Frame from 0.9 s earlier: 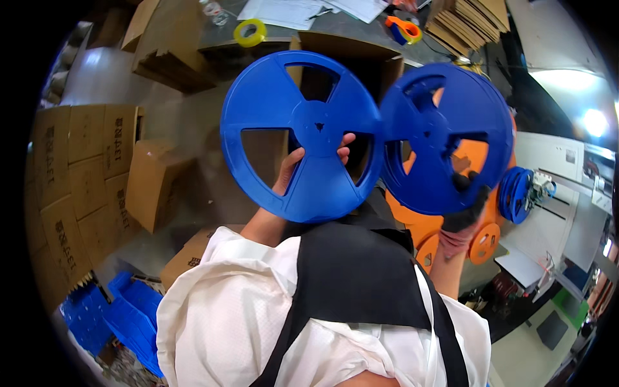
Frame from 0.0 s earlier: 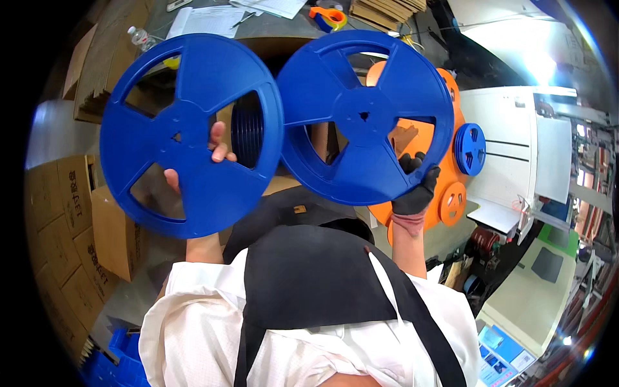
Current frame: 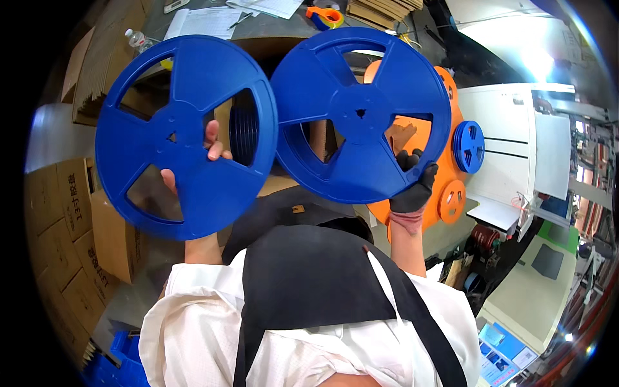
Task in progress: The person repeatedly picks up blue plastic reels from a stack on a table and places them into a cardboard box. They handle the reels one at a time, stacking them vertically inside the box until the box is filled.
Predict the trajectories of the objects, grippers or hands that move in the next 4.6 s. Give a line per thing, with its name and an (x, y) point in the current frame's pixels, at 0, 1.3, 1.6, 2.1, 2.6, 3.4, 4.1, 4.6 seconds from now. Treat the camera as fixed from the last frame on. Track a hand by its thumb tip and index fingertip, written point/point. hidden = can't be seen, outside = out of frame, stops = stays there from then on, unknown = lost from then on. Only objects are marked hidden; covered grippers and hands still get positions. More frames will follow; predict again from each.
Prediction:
blue plastic reel: (184, 136) (242, 124) (224, 132) (228, 117) (267, 119) (232, 127) (248, 101) (256, 93)
blue plastic reel: (361, 114) (402, 115) (398, 113) (388, 99) (272, 113) (243, 124) (256, 101) (264, 93)
left hand: (163, 169)/(202, 119) (212, 140)/(259, 123) (209, 157)/(254, 136) (264, 136)/(262, 113) (268, 138)/(299, 133) (233, 120)/(252, 119) (258, 99)/(258, 106) (247, 162)/(247, 167)
right hand: (438, 170)/(419, 154) (452, 173)/(439, 156) (450, 174)/(438, 155) (436, 172)/(425, 149) (282, 221)/(268, 185) (361, 201)/(353, 194) (361, 223)/(354, 220) (354, 253)/(356, 243)

